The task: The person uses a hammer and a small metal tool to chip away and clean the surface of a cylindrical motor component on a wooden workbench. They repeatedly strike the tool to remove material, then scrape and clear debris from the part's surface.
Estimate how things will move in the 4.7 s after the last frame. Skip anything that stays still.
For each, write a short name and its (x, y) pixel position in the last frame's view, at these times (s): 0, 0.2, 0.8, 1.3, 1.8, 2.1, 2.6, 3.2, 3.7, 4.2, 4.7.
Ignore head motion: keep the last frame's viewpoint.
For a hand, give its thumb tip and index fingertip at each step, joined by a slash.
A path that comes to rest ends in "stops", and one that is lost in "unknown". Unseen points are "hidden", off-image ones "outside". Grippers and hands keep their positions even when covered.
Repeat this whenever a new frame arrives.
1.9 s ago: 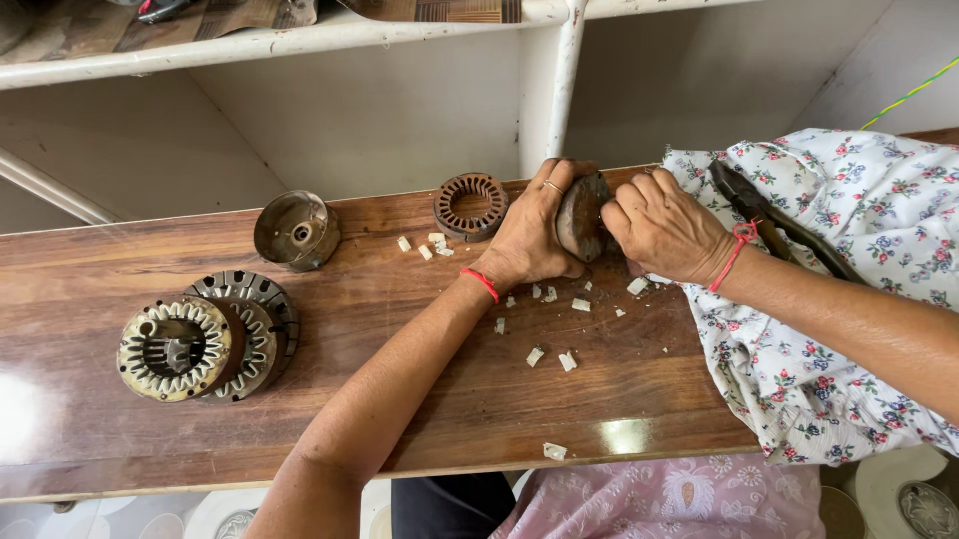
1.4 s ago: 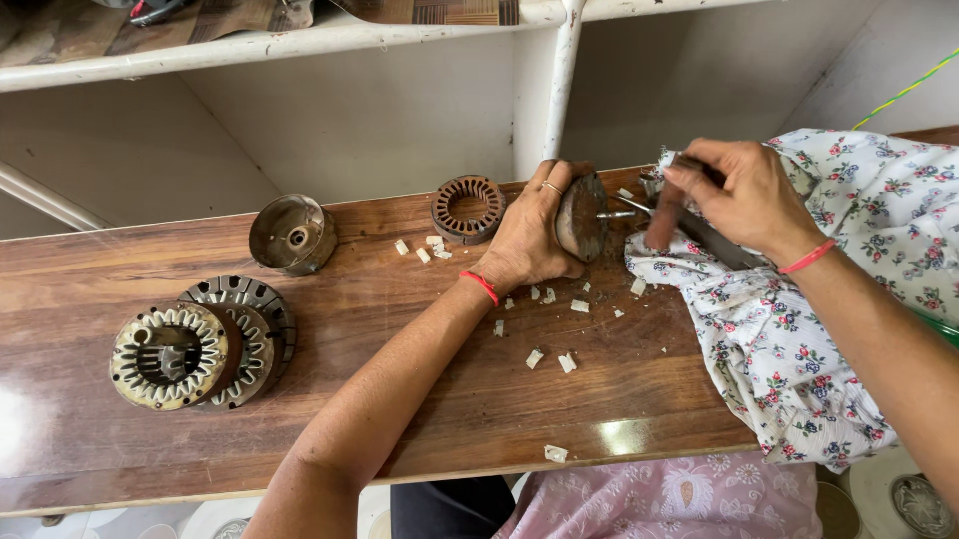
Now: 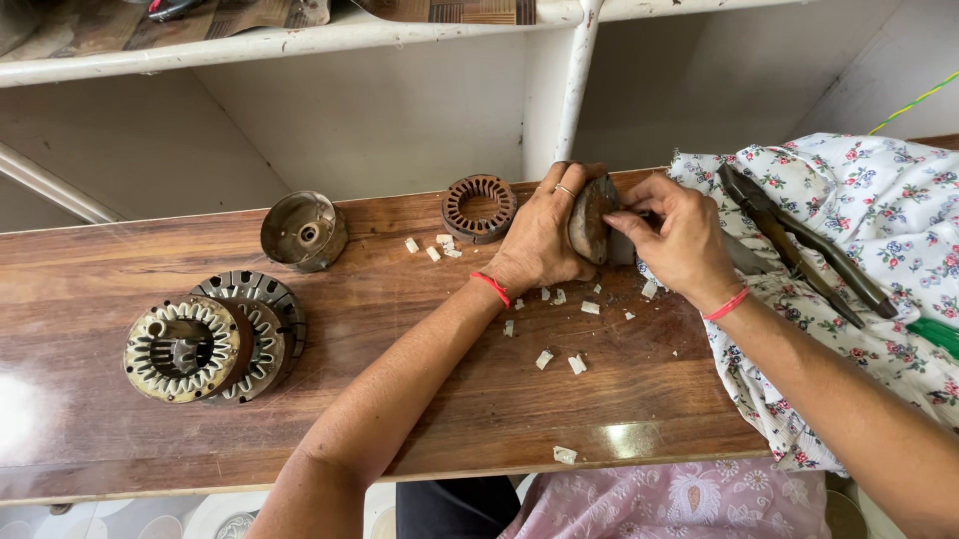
sandpaper strip: (623, 243) (618, 245) (618, 243) (618, 242) (611, 225) (614, 241) (618, 237) (622, 231) (615, 214) (636, 215) (617, 239)
right hand: (611, 213)/(623, 206) (618, 222)/(632, 225) (627, 216)/(635, 210) (607, 212)/(617, 245) (621, 210)/(627, 209) (606, 211)/(634, 241) (629, 212)/(637, 210) (625, 226)/(640, 221) (606, 228)/(612, 205) (608, 214)/(613, 205) (621, 207)/(632, 220)

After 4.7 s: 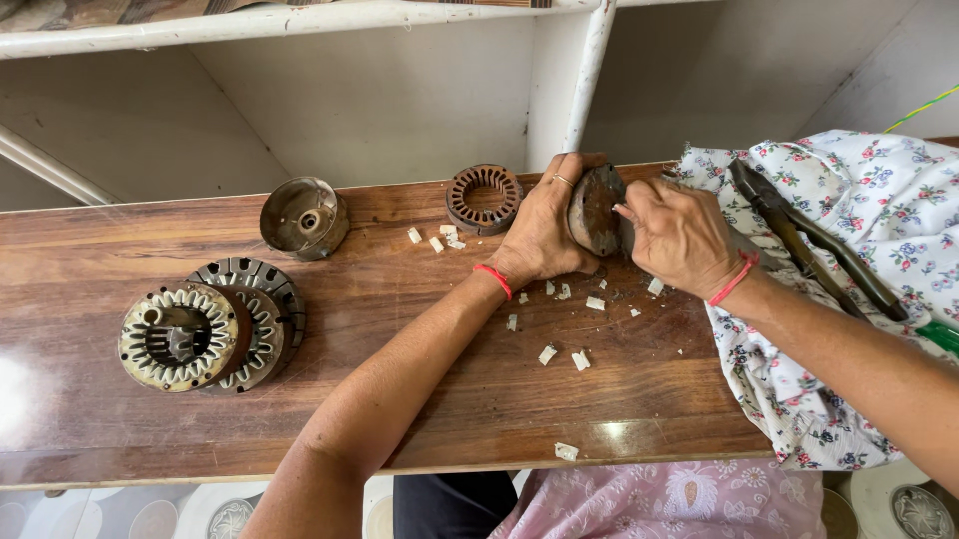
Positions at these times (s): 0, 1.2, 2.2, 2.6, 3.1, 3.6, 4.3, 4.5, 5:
sandpaper strip: (626, 235) (617, 230) (618, 230) (684, 189) (652, 202) (628, 237) (617, 245) (619, 238) (613, 233)
right hand: (631, 203)/(641, 216) (616, 199)/(635, 226) (625, 200)/(645, 227) (678, 197)/(679, 186) (662, 206)/(651, 185) (647, 227)/(642, 220) (618, 223)/(626, 222) (637, 215)/(628, 211) (618, 205)/(629, 218)

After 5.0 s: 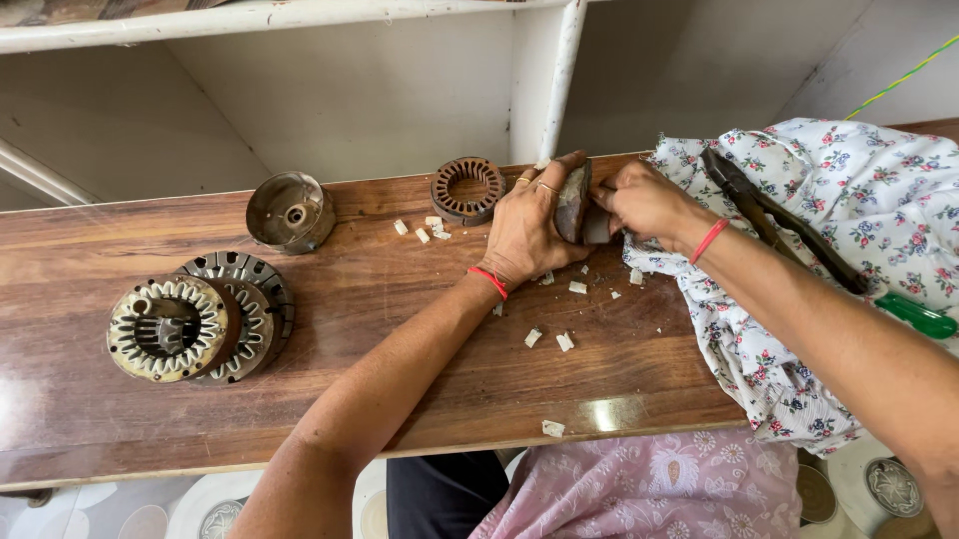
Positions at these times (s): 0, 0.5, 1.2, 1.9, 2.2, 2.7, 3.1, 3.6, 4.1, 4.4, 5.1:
sandpaper strip: (596, 225) (596, 224) (596, 222) (591, 224) (591, 223) (591, 220) (591, 220) (592, 220) (607, 218) (662, 173) (607, 211)
left hand: (586, 250)/(581, 154) (582, 256)/(579, 162) (578, 247)/(578, 152) (581, 255)/(577, 154) (577, 257)/(579, 160) (581, 255)/(580, 152) (578, 256)/(577, 155) (575, 253)/(577, 152) (575, 260)/(569, 154) (575, 251)/(562, 152) (573, 215)/(569, 152)
right hand: (601, 198)/(611, 209) (610, 211)/(613, 206) (594, 193)/(604, 209) (596, 191)/(604, 222) (615, 210)/(617, 210) (593, 191)/(602, 224) (615, 209)/(612, 209) (592, 190)/(595, 216) (624, 205)/(631, 210) (664, 174)/(671, 168) (628, 214)/(618, 198)

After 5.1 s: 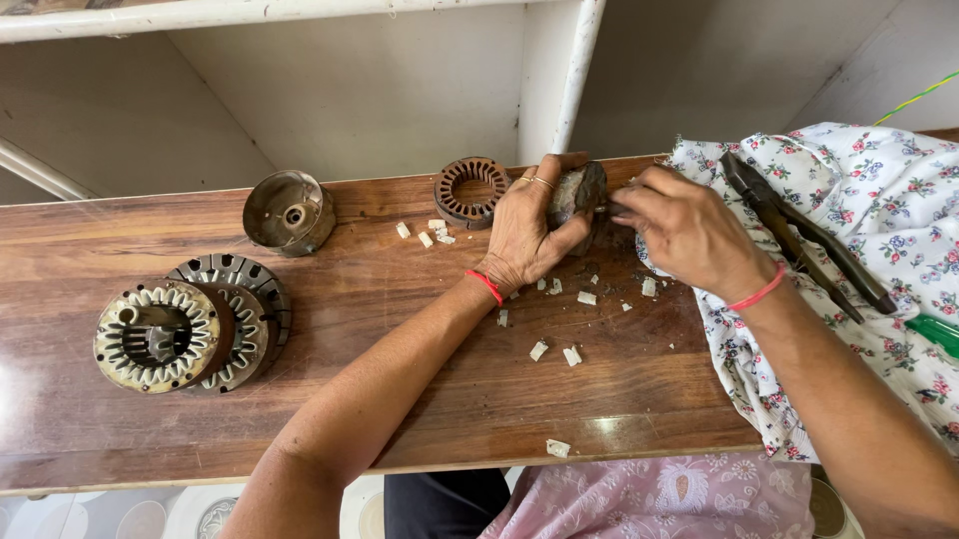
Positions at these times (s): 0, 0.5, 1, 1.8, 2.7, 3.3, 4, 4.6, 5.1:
sandpaper strip: (616, 211) (602, 229) (602, 230) (602, 232) (616, 221) (642, 173) (618, 231) (612, 238) (609, 236)
left hand: (580, 217)/(578, 149) (588, 187)/(570, 160) (596, 197)/(583, 165) (585, 184)/(576, 159) (594, 201)/(578, 154) (580, 196)/(573, 153) (585, 202)/(578, 154) stops
right hand: (638, 215)/(628, 197) (626, 206)/(626, 225) (628, 225)/(629, 221) (623, 221)/(613, 208) (627, 228)/(635, 222) (687, 143)/(694, 149) (633, 219)/(618, 214) (613, 206)/(620, 201) (615, 205)/(613, 194)

